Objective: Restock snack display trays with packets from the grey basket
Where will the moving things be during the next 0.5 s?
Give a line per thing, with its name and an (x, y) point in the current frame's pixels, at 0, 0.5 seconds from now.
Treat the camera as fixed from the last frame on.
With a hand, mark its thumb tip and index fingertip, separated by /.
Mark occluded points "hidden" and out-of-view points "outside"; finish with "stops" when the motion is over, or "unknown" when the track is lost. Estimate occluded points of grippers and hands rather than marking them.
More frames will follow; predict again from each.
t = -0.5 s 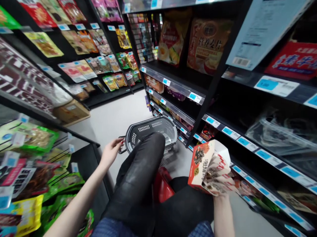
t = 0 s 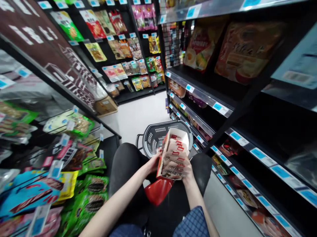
white and red cardboard snack display tray: (173, 155) (153, 153)
left hand: (163, 151)/(171, 156) (145, 151)/(155, 152)

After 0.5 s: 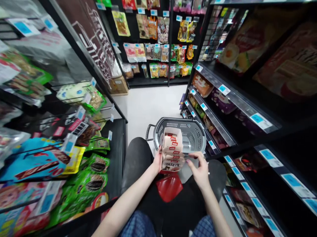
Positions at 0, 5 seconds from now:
right hand: (187, 157)/(188, 154) (192, 146)/(194, 144)

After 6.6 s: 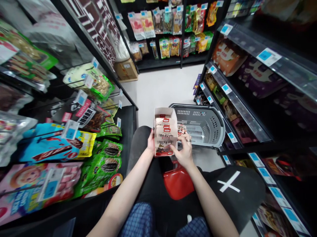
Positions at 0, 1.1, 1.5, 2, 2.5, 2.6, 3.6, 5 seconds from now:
white and red meat snack packet: (166, 142) (189, 133) (182, 130) hidden hidden hidden hidden hidden
white and red meat snack packet: hidden (164, 140) (164, 139) (167, 142) (176, 145) (181, 138) (198, 136) (215, 142)
right hand: (171, 144)/(173, 140) (193, 135)/(194, 136) (191, 134)/(190, 135) (174, 141)/(179, 131) (176, 145)/(177, 144) (183, 140)/(183, 140) (200, 137)/(199, 137) (212, 135)/(208, 141)

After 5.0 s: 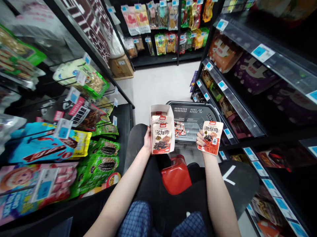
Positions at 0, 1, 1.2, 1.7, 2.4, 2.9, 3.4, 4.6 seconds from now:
white and red meat snack packet: (211, 138) (198, 137) (194, 137) (191, 134) (189, 139) (180, 128) hidden hidden
white and red meat snack packet: (161, 138) (162, 138) (161, 138) (161, 138) (162, 138) (163, 137) (165, 141) (206, 143)
right hand: (208, 131)/(205, 136) (198, 132)/(198, 137) (197, 135)/(197, 138) (196, 137)/(196, 135) (194, 137)/(193, 137) (187, 134)/(185, 133) (171, 139)/(175, 131) (200, 131)/(200, 133)

